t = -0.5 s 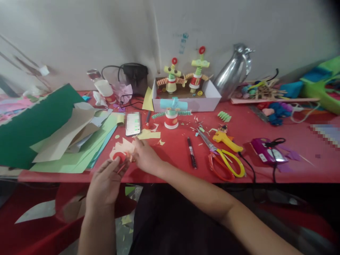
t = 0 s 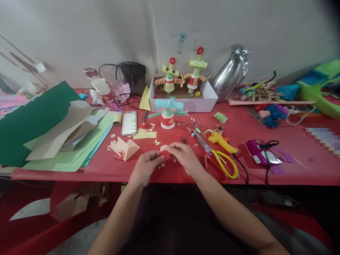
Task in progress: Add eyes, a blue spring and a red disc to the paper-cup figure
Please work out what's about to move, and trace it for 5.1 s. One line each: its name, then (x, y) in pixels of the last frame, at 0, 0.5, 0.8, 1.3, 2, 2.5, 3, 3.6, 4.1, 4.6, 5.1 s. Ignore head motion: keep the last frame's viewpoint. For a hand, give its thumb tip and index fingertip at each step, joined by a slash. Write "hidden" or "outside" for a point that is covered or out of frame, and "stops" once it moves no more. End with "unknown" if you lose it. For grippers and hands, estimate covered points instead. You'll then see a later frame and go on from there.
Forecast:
red paper disc: (165, 154) (155, 154) (161, 155) (157, 152) (167, 154) (168, 164) (173, 165) (168, 164) hidden hidden hidden
peach paper disc: (164, 148) (169, 152) (167, 153) (170, 154) stops
yellow glue gun: (221, 142) (221, 142) (221, 142) (221, 142) (221, 142) (221, 142) (221, 142) (221, 142) (233, 130) (191, 151) (185, 148)
left hand: (168, 156)/(166, 155) (161, 154)/(158, 154) (161, 156)/(159, 155) (160, 152)/(159, 152) (166, 155)/(165, 155) (166, 161)/(164, 153) (166, 166)/(170, 165) (167, 164)/(167, 164) (164, 170)/(167, 172) (163, 171)/(169, 169) (163, 172)/(170, 168)
right hand: (167, 148)/(166, 151) (171, 150)/(170, 151) (168, 152)/(166, 153) (172, 150)/(170, 148) (171, 157)/(171, 156) (178, 163)/(175, 157) (181, 165)/(180, 164) (202, 149)/(201, 144) (228, 140)/(231, 136) (187, 159)/(193, 165) (183, 156)/(189, 163)

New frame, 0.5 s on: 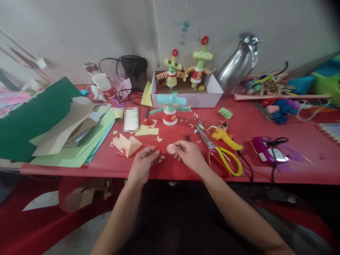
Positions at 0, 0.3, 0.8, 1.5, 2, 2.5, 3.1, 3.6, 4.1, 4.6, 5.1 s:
red paper disc: (157, 151) (163, 152) (159, 148) (169, 151) (171, 161) (176, 162) (171, 161) hidden hidden hidden hidden
yellow glue gun: (226, 138) (226, 138) (226, 138) (226, 138) (226, 138) (226, 138) (226, 138) (239, 126) (194, 148) (188, 145) (188, 147)
left hand: (163, 151)/(160, 150) (163, 153)/(161, 152) (162, 149)/(161, 148) (168, 152)/(167, 151) (169, 158)/(166, 150) (168, 163)/(173, 162) (169, 160)/(169, 160) (166, 167)/(169, 168) (165, 167)/(171, 165) stops
right hand: (173, 147)/(172, 148) (171, 148)/(168, 149) (174, 146)/(172, 145) (173, 154)/(174, 153) (180, 160)/(177, 154) (184, 162)/(182, 161) (206, 146)/(204, 141) (233, 136)/(236, 132) (189, 156)/(196, 162) (186, 152)/(191, 160) (183, 153)/(191, 159)

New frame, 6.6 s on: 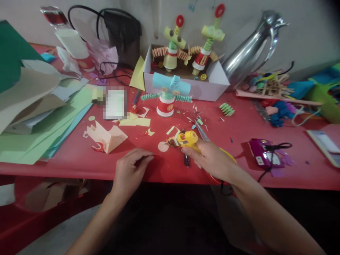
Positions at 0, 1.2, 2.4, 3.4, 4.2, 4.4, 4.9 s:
red paper disc: (156, 159) (161, 144) (167, 145) (165, 144) (163, 122) stops
yellow glue gun: (188, 140) (192, 140) (237, 129) (225, 139) stops
left hand: (151, 155)/(153, 156) (156, 141)/(156, 142) (162, 141)/(162, 143) (163, 148)/(165, 145) (164, 124)/(159, 118) (164, 127)/(159, 121) (162, 125)/(160, 124)
right hand: (181, 147)/(192, 158) (186, 147)/(194, 163) (226, 135)/(227, 144) (172, 147)/(169, 144) (165, 123)/(165, 125) stops

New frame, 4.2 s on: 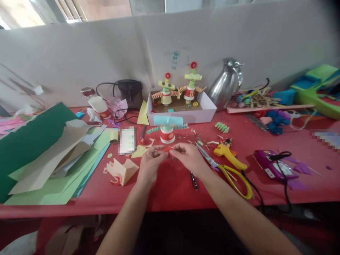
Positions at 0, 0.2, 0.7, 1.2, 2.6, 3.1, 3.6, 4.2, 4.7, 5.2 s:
red and yellow scissors: (217, 166) (217, 166) (217, 166) (217, 166) (217, 166) (217, 166) (217, 166) (222, 171) (219, 187) (214, 212)
red paper disc: (168, 150) (168, 152) (168, 152) (167, 154) (164, 155) (168, 163) (172, 171) (167, 170) (187, 177) (186, 179)
left hand: (169, 153)/(164, 148) (169, 155)/(165, 150) (167, 153)/(166, 152) (168, 153)/(166, 155) (158, 151)/(163, 156) (167, 164)/(167, 168) (176, 175)/(173, 177) (170, 171)/(166, 173) (191, 179)/(185, 182) (191, 181)/(184, 187)
right hand: (170, 151)/(170, 153) (170, 153)/(170, 155) (168, 153)/(169, 153) (169, 152)/(170, 154) (166, 155)/(169, 160) (180, 168)/(177, 166) (191, 172)/(187, 172) (233, 190)/(226, 170) unknown

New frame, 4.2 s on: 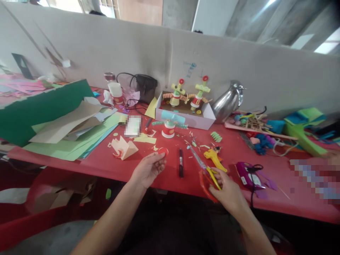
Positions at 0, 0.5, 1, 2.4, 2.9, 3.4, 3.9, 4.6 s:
red and yellow scissors: (206, 169) (200, 177) (190, 190) (188, 190) (188, 191) (190, 191) stops
red paper disc: (163, 152) (178, 157) (176, 159) (172, 158) (169, 159) (168, 163) (167, 163) (165, 161)
left hand: (165, 154)/(161, 155) (180, 158)/(175, 161) (180, 160)/(173, 165) (175, 159)/(170, 161) (172, 159)/(163, 164) (172, 163)/(165, 166) (170, 163)/(164, 165) (168, 161)/(161, 163)

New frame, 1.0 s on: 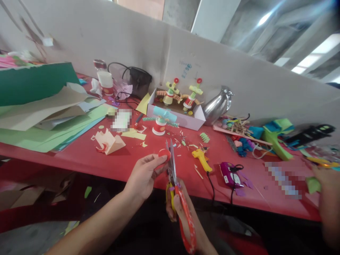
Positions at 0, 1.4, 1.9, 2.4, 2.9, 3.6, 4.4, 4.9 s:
red and yellow scissors: (176, 187) (174, 187) (174, 188) (176, 188) (177, 190) (177, 189) (172, 188) (169, 187)
red paper disc: (164, 155) (160, 154) (157, 155) (156, 159) (155, 159) (152, 157) (155, 151) (157, 153)
left hand: (167, 157)/(161, 161) (163, 155)/(158, 157) (159, 156)/(150, 160) (159, 160)/(152, 162) (158, 160)/(151, 161) (156, 157)/(148, 159) (157, 153)/(152, 155) (159, 153)/(154, 157)
right hand: (173, 192)/(167, 187) (174, 193)/(169, 190) (176, 194)/(169, 194) (178, 194)/(171, 194) (177, 195)/(173, 195) (175, 200)/(173, 200) unknown

